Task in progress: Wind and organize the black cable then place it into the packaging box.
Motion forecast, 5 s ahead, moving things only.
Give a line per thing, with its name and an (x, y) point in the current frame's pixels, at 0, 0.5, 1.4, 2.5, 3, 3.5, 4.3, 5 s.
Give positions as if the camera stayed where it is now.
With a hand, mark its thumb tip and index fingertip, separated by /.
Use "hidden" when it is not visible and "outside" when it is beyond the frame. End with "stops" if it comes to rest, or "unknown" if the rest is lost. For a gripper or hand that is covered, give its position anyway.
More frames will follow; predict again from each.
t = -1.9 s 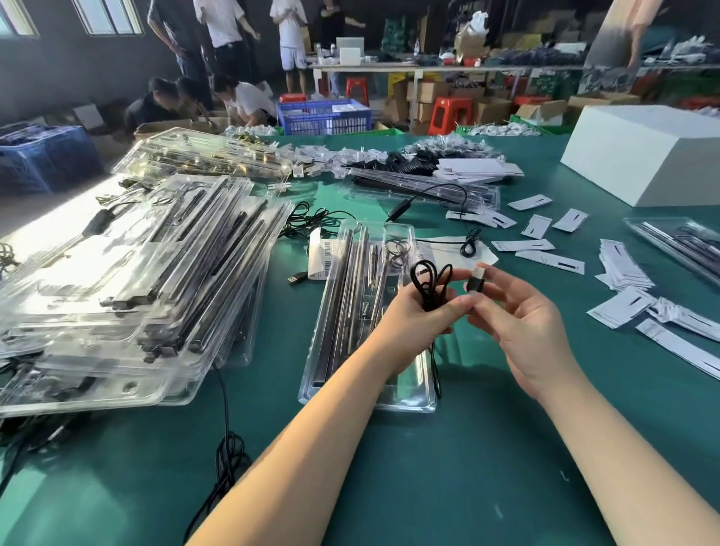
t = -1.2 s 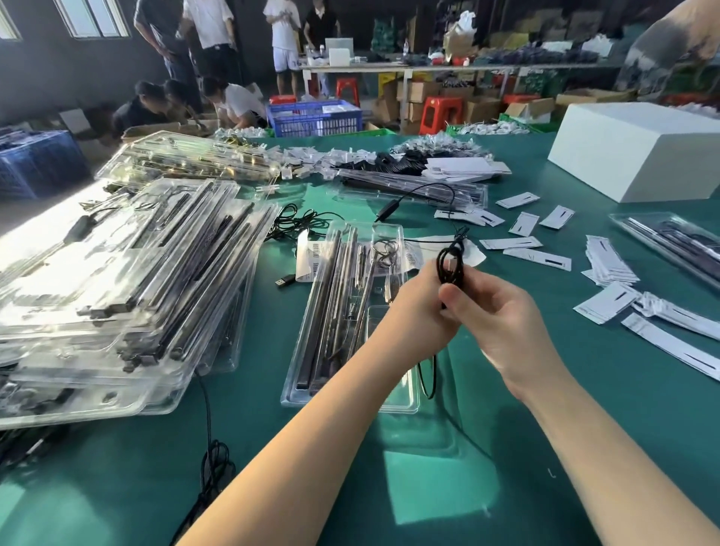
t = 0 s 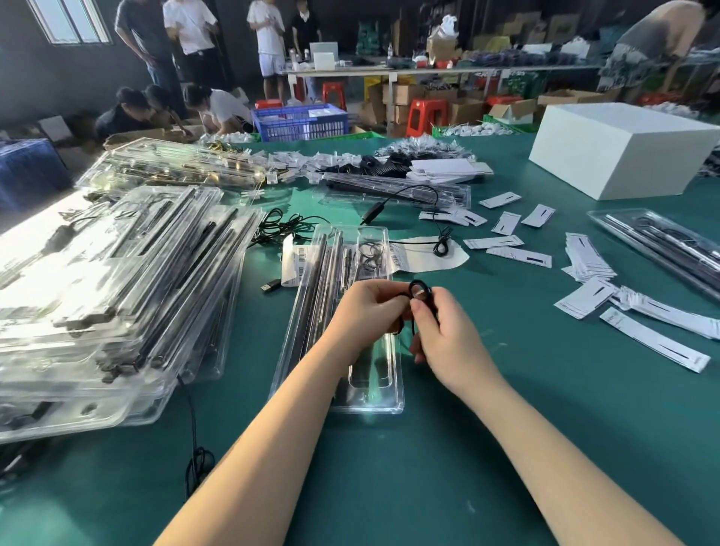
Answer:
black coiled USB cable: (420, 304) (412, 311) (400, 315) (406, 314) (414, 307) (415, 303) (397, 318) (364, 368)
left hand: (406, 300)/(427, 295) (405, 291)/(416, 281) (412, 298)/(414, 293) (404, 281)/(417, 275) (417, 281)/(426, 274) (413, 402)/(380, 375) (381, 358)/(362, 366) (372, 347)/(365, 348)
right hand: (415, 300)/(415, 314) (412, 300)/(410, 305) (406, 313)/(412, 292) (409, 306)/(423, 280) (402, 302)/(401, 318) (400, 301)/(403, 302) (390, 312)/(401, 320) (367, 322)/(399, 340)

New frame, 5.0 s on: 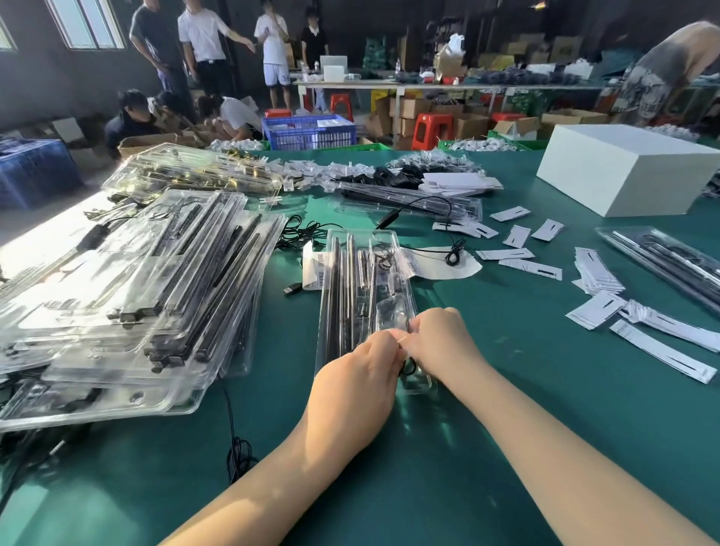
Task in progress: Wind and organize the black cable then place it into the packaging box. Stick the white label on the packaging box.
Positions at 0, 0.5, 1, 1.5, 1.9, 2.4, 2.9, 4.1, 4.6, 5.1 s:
black coiled USB cable: (409, 362) (410, 363) (408, 341) (408, 341) (408, 341) (408, 341) (408, 341) (408, 341) (450, 342) (494, 343)
clear blister package with black rods: (367, 306) (369, 306) (374, 308) (374, 293) (374, 294) (373, 293) (368, 293) (372, 296) (386, 295) (419, 272)
white product label card: hidden hidden hidden (665, 344) (667, 344) (457, 357) (431, 346) (395, 318) (409, 318) (461, 306)
left hand: (400, 348)/(392, 350) (422, 373)/(405, 335) (418, 390)/(410, 334) (418, 376)/(394, 334) (420, 365)/(394, 326) (402, 358)/(386, 355) (396, 355)/(378, 354) (418, 371)/(405, 319) (424, 364)/(415, 319) (419, 306)/(408, 312)
right hand: (389, 326)/(421, 343) (396, 334)/(406, 312) (446, 352)/(438, 336) (631, 336)/(650, 335) (647, 336)/(650, 325) (450, 341)/(450, 336) (420, 337)/(422, 332) (424, 310)/(429, 285) (418, 294)/(415, 317) (472, 271)/(462, 288)

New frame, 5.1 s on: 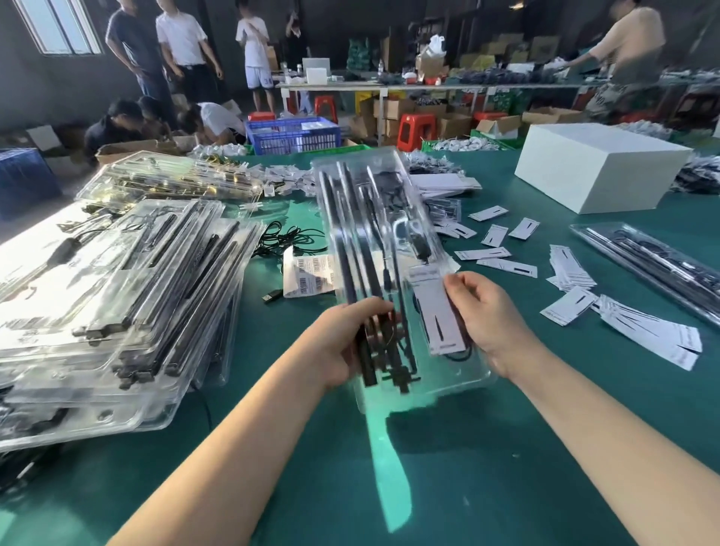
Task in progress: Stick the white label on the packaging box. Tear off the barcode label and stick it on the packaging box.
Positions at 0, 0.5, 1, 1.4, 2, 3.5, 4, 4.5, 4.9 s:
black coiled USB cable: (454, 347) (418, 319) (423, 313) (424, 313) hidden (531, 349) (512, 334) stops
clear blister package with black rods: (394, 276) (343, 283) (335, 278) (335, 278) (413, 220) (451, 346) (454, 326) stops
white product label card: (435, 308) (397, 296) (394, 290) (394, 289) (471, 240) (485, 356) (482, 338) hidden hidden
barcode label backing sheet: (315, 272) (315, 272) (315, 272) (315, 272) (315, 272) (315, 272) (315, 272) (357, 266) (372, 237)
left hand: (393, 309)/(385, 316) (378, 312)/(370, 307) (374, 307)/(357, 306) (375, 307)/(359, 304) (404, 311)/(414, 322) (406, 370)/(438, 335) (413, 345)/(435, 314) (418, 346)/(431, 328) (389, 287)/(371, 288)
right hand: (444, 274)/(436, 291) (433, 320)/(428, 319) (425, 333)/(429, 327) (426, 333)/(431, 325) (458, 213)/(448, 201) (527, 317)/(512, 309) (475, 266)/(468, 254) (342, 289)/(353, 268) (429, 226)/(416, 239)

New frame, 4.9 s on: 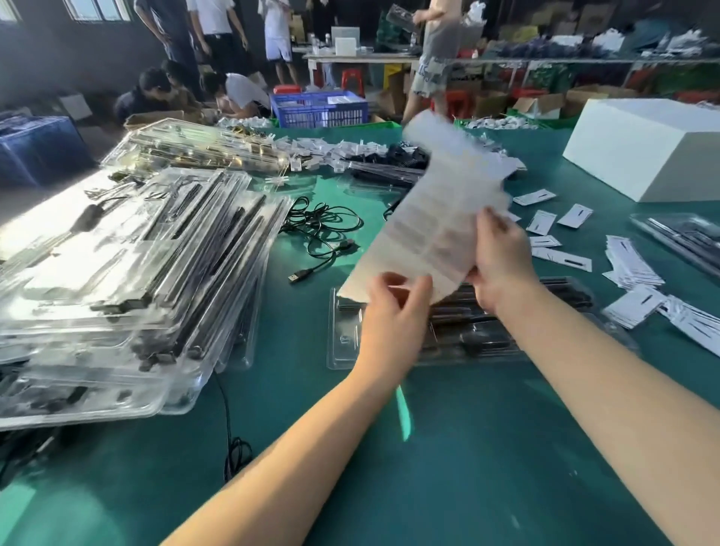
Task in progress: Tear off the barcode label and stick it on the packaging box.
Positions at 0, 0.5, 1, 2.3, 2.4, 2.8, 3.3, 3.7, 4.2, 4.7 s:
barcode label backing sheet: (433, 214) (467, 329) (507, 329) (437, 353) (442, 353) (447, 347) (440, 344) (419, 302) (361, 259) (348, 264)
small barcode sticker: hidden hidden hidden (462, 323) (463, 327) (455, 333) (452, 341) (319, 221) (345, 225) (418, 239)
left hand: (433, 274)/(409, 274) (429, 304)/(429, 272) (445, 284)/(455, 267) (460, 319)/(471, 310) (465, 323)/(467, 317) (460, 324)/(459, 319) (455, 324)/(454, 325) (304, 198)/(309, 209) (339, 198)/(336, 204) (436, 250)/(426, 259)
right hand: (479, 207)/(463, 222) (517, 277)/(494, 284) (480, 318)/(472, 304) (440, 324)/(442, 333) (436, 334)/(444, 340) (435, 344)/(459, 363) (427, 353)/(444, 367) (429, 299)/(429, 285) (379, 219)/(365, 250) (431, 234)/(439, 259)

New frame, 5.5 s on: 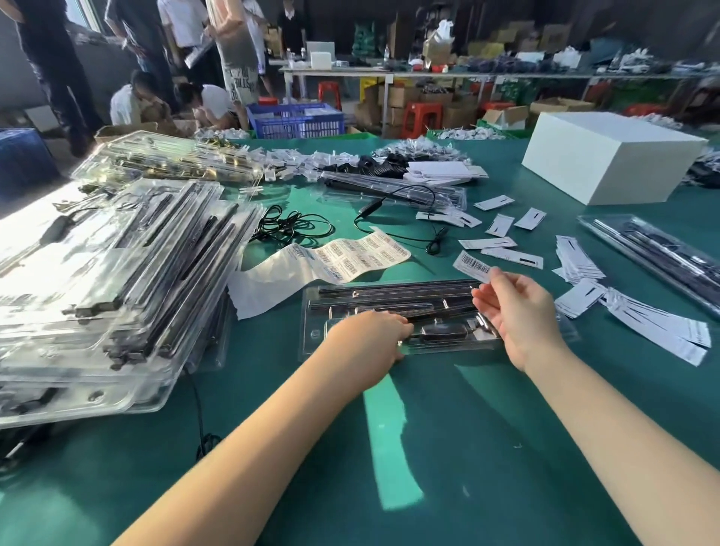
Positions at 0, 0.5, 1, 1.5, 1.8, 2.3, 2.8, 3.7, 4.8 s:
small barcode sticker: (474, 267) (362, 309) (359, 325) (358, 328) (359, 328) (367, 329) (365, 331) hidden hidden
left hand: (397, 340)/(415, 317) (359, 366)/(367, 324) (356, 381)/(373, 339) (357, 354)/(352, 322) (347, 344)/(350, 319) (354, 342)/(369, 308) (362, 344)/(369, 311) unknown
right hand: (492, 271)/(488, 281) (374, 295)/(380, 309) (373, 310)/(379, 327) (375, 319)/(390, 324) (367, 348)/(364, 314) (514, 297)/(542, 288) (428, 319)/(430, 291) unknown

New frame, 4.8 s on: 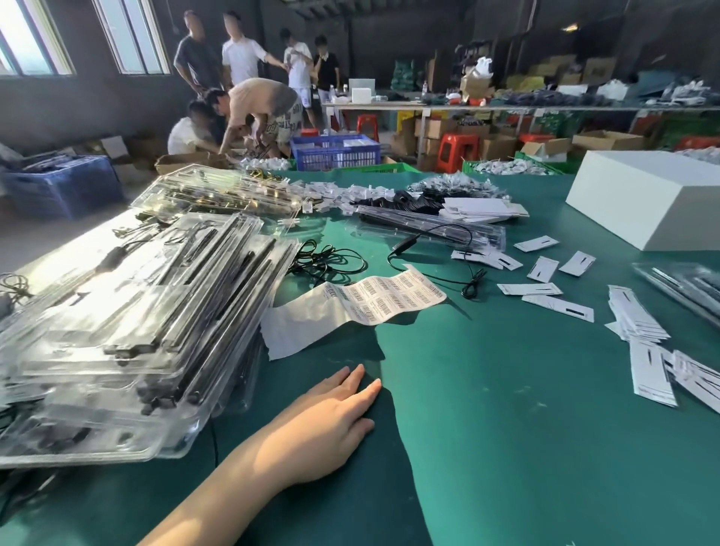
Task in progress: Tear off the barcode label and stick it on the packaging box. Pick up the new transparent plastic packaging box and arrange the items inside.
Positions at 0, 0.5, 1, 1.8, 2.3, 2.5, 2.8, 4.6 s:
clear blister package with black rods: (169, 281) (169, 281) (120, 290) (167, 301) (163, 253) (191, 256) (222, 275) (444, 156)
black cable with inline switch: (111, 258) (100, 258) (87, 258) (99, 265) (73, 197) (97, 214) (84, 281) (707, 225)

